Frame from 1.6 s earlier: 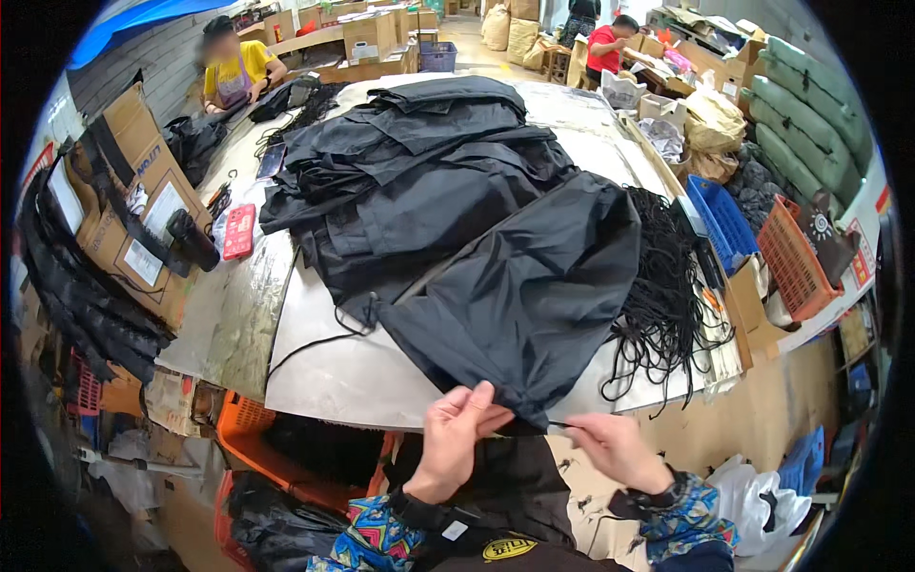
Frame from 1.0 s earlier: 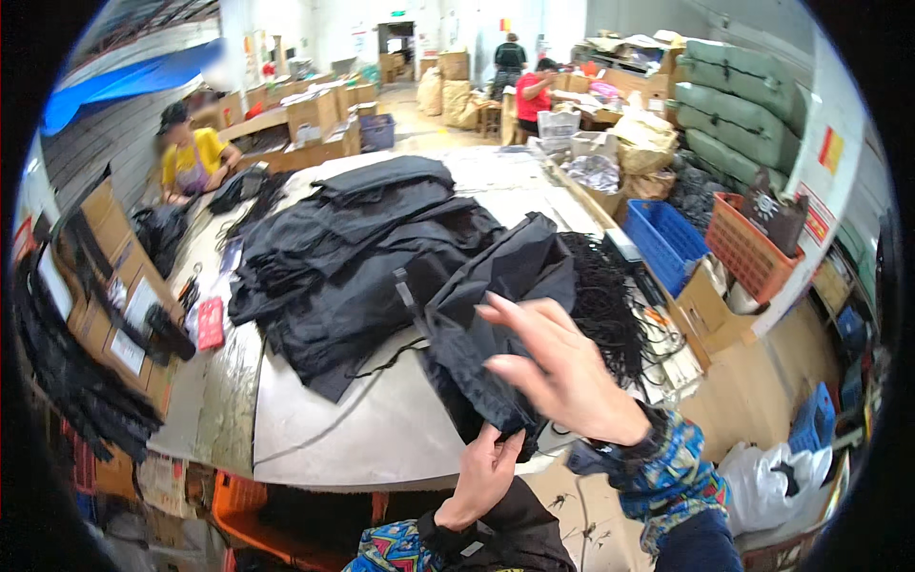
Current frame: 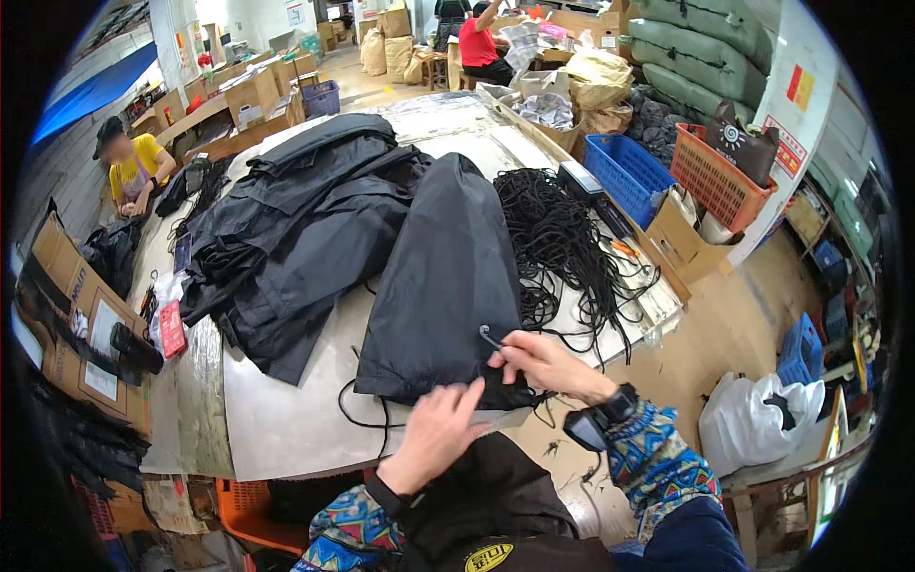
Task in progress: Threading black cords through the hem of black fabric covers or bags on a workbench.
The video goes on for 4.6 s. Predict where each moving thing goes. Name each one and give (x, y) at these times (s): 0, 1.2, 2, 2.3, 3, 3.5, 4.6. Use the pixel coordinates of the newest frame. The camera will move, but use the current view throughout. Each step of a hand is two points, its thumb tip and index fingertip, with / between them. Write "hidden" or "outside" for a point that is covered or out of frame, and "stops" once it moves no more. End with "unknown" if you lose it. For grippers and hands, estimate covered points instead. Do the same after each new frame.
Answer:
black fabric drawstring bag: (443, 286) (434, 290) (435, 289) (423, 284) (436, 307) (440, 301) (522, 320)
long metal threading hook: (493, 340) (478, 405) (467, 418) (466, 416) (514, 425) (335, 317) outside
black cord: (357, 408) (380, 422) (379, 422) (459, 418) (369, 421) (487, 430) (633, 69)
left hand: (483, 420)/(479, 386) (449, 395)/(453, 406) (448, 398)/(450, 409) (420, 392)/(426, 404) (480, 411)/(492, 423) (454, 395)/(464, 398) (454, 303)/(433, 291)
right hand: (505, 352)/(499, 359) (482, 415)/(486, 410) (489, 432)/(500, 430) (498, 428)/(495, 415) (534, 430)/(531, 423) (514, 441)/(508, 439) unknown

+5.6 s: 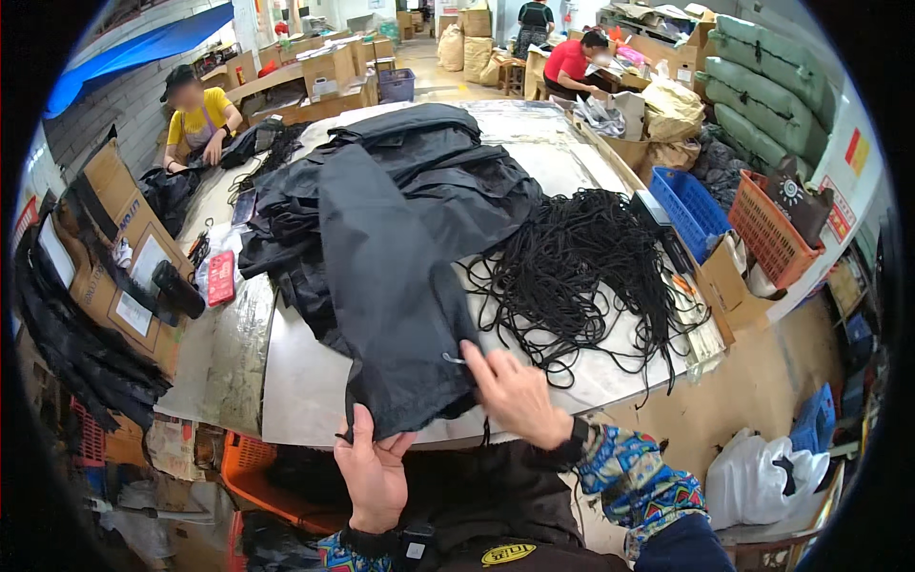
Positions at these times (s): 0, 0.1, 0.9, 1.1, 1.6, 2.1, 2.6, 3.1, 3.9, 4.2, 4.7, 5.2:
black fabric drawstring bag: (393, 300) (361, 312) (309, 423) (284, 414) (226, 396) (228, 356) (220, 352) stops
long metal threading hook: (456, 359) (457, 379) hidden hidden hidden hidden (469, 350) (542, 284) (577, 253) (600, 195) (618, 250) (502, 375)
black cord: hidden hidden (418, 382) (418, 382) (418, 382) (380, 400) (445, 375) (309, 465) (419, 336) (460, 286) (499, 324) (554, 380)
left hand: (358, 409)/(359, 392) (301, 414)/(302, 404) (202, 479)/(207, 481) (190, 470)/(192, 471) (164, 466)/(170, 465) (176, 428)/(183, 431) (447, 389)/(439, 376) (291, 449)/(300, 463) (458, 339)/(455, 324) (482, 346)/(481, 333) (415, 458)/(420, 464) (534, 417)/(537, 389)
right hand: (483, 380)/(471, 344) (493, 391)/(480, 365) (507, 321)/(486, 302) (540, 308)/(516, 289) (553, 304)/(531, 284) (532, 339)/(527, 328) (488, 366)/(491, 355) (567, 292)/(566, 290) (590, 275)/(589, 268) (599, 224)/(575, 234) (626, 290)/(620, 300) (533, 408)/(527, 406)

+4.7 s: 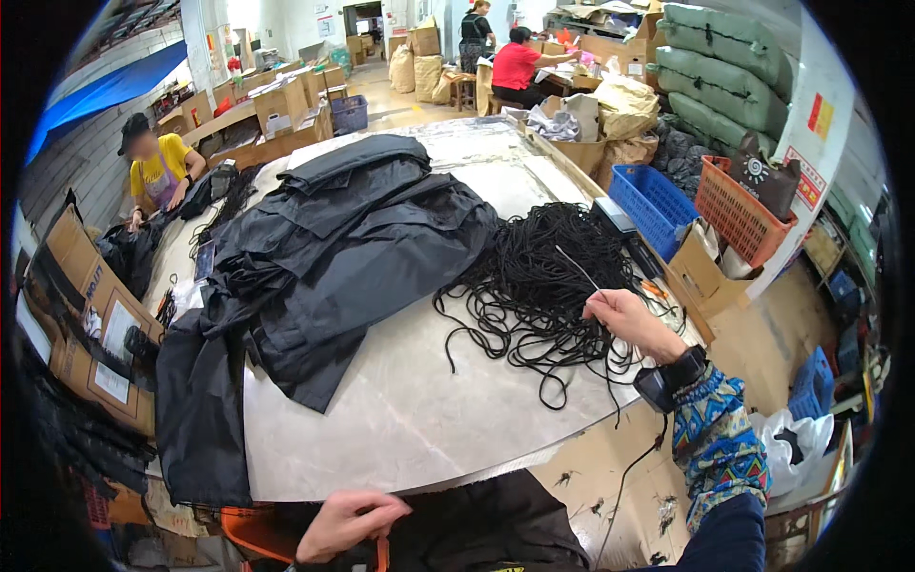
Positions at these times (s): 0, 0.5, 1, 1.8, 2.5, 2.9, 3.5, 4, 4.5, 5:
long metal threading hook: (579, 269) (469, 422) (471, 397) (480, 425) (481, 462) (445, 480) (443, 473) (444, 487) (476, 538) (493, 403)
black cord: (458, 372) (520, 429) (464, 434) (427, 459) (460, 436) (462, 435) (460, 437) (459, 440) (435, 493) (429, 385)
left hand: (396, 510)/(402, 514) (509, 459)/(509, 430) (398, 432)/(409, 423) (424, 444)/(445, 429) (402, 469)/(421, 455) (423, 476)/(434, 460) (419, 485)/(432, 479) (428, 490)/(440, 481) (427, 418)/(432, 410) (298, 340)/(287, 343)
right hand: (593, 310)/(587, 320) (506, 452)/(501, 447) (520, 432)/(513, 436) (466, 472)/(464, 474) (483, 479)/(474, 480) (463, 499)/(445, 482) (475, 493)/(455, 475) (479, 502)/(458, 491) (496, 530)/(479, 530) (515, 418)/(507, 420)

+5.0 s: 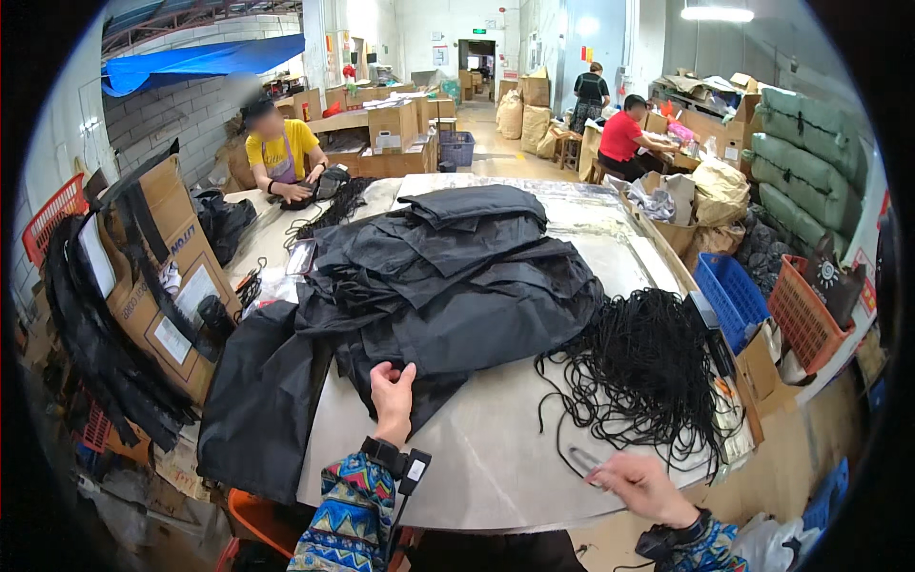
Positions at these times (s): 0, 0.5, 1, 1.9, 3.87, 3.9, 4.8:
black fabric drawstring bag: (479, 322) (556, 399) (592, 429) (534, 403) (568, 392) (580, 395) (548, 398)
long metal threading hook: (583, 460) (580, 459) (595, 501) (590, 455) (532, 485) (533, 484) (551, 513)
black cord: (560, 436) (617, 454) (616, 504) (592, 443) (594, 484) (598, 484) (604, 487)
left hand: (400, 361)/(386, 361) (539, 510)/(536, 516) (576, 530)/(584, 505) (495, 467)/(516, 478) (533, 487)/(528, 503) (529, 487)/(525, 501) (532, 479)/(541, 481)
right hand: (599, 477)/(591, 477) (587, 480)/(581, 475) (590, 532)/(607, 502) (574, 495)/(587, 458) (545, 506)/(552, 489) (542, 503)/(547, 488) (561, 524)/(567, 514)

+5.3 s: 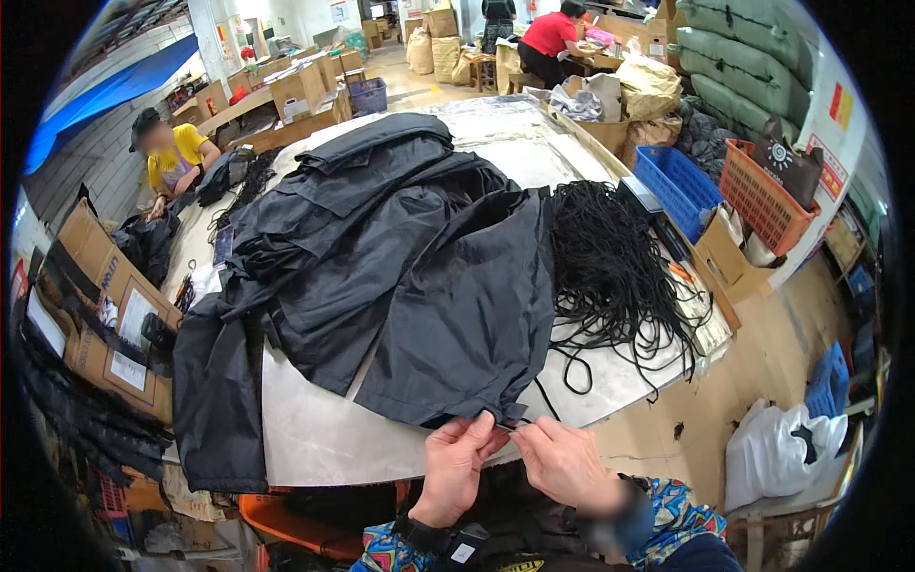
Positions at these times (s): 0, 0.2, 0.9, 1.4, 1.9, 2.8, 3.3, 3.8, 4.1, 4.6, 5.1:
black fabric drawstring bag: (465, 315) (468, 313) (436, 318) (480, 302) (513, 297) (496, 310) (495, 311) (501, 306) (504, 300) (484, 294) (490, 312)
long metal threading hook: (512, 425) (502, 422) (488, 430) (445, 386) (686, 341) (575, 408) (535, 432) (537, 439) (536, 438) (506, 439) (515, 463)
black cord: (546, 400) (549, 399) (531, 440) (541, 436) (638, 366) (554, 438) (539, 425) (544, 428) (545, 422) (517, 449) (537, 470)
left hand: (481, 415)/(488, 415) (487, 417)/(493, 418) (392, 389)/(414, 405) (490, 396)/(501, 413) (484, 429)/(492, 410) (521, 446)/(507, 435) (522, 430)/(520, 436) (506, 414)/(515, 421) (516, 414)/(522, 421) (439, 406)/(442, 403) (436, 403)/(456, 416)
right hand: (518, 441)/(526, 440) (508, 443)/(511, 432) (572, 454)/(565, 441) (545, 438)/(545, 432) (664, 343)/(641, 333) (573, 431)/(566, 429) (534, 442)/(530, 440) (561, 455)/(558, 443) (553, 453)/(552, 442) (573, 471)/(563, 461) (577, 491)/(567, 488)

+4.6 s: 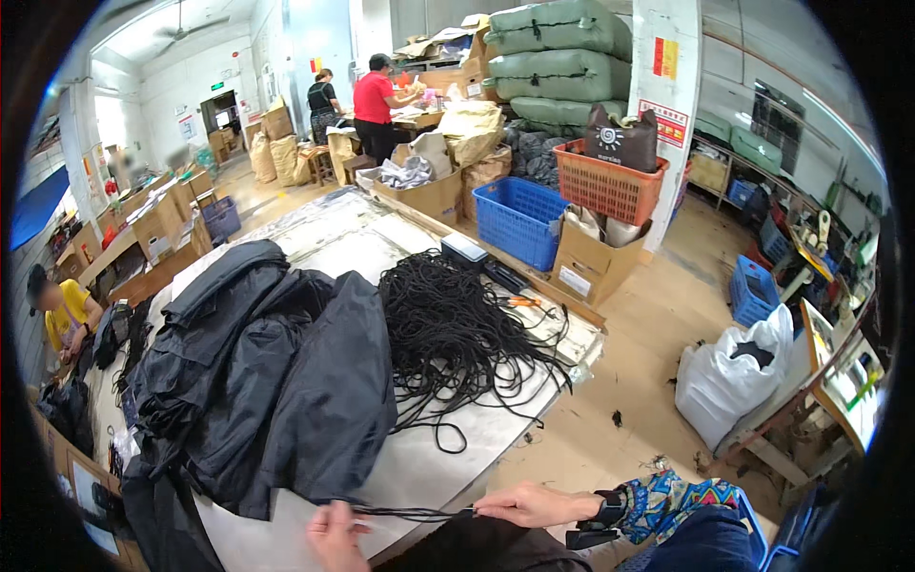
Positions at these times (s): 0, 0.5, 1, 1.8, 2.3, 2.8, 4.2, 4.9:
black fabric drawstring bag: (332, 400) (342, 414) (380, 405) (400, 401) (392, 421) (324, 435) (290, 457) (293, 459)
long metal threading hook: (407, 512) (428, 528) (263, 405) (253, 255) (568, 382) (425, 462) (496, 270) (467, 287)
black cord: (422, 516) (450, 528) (438, 518) (263, 347) (361, 426) (343, 551) hidden hidden
left hand: (333, 503)/(338, 500) (333, 501)/(355, 506) (409, 497)/(415, 510) (396, 489)/(368, 488) (291, 426)/(295, 427) (278, 522)/(290, 516) (319, 475)/(273, 441) (322, 476)/(278, 442)
right hand: (483, 516)/(472, 511) (494, 532)/(487, 532) (452, 520)/(446, 515) (227, 1)/(233, 9) (601, 295)/(580, 274) (462, 472)/(446, 446) (428, 343)/(430, 341) (408, 355)/(410, 352)

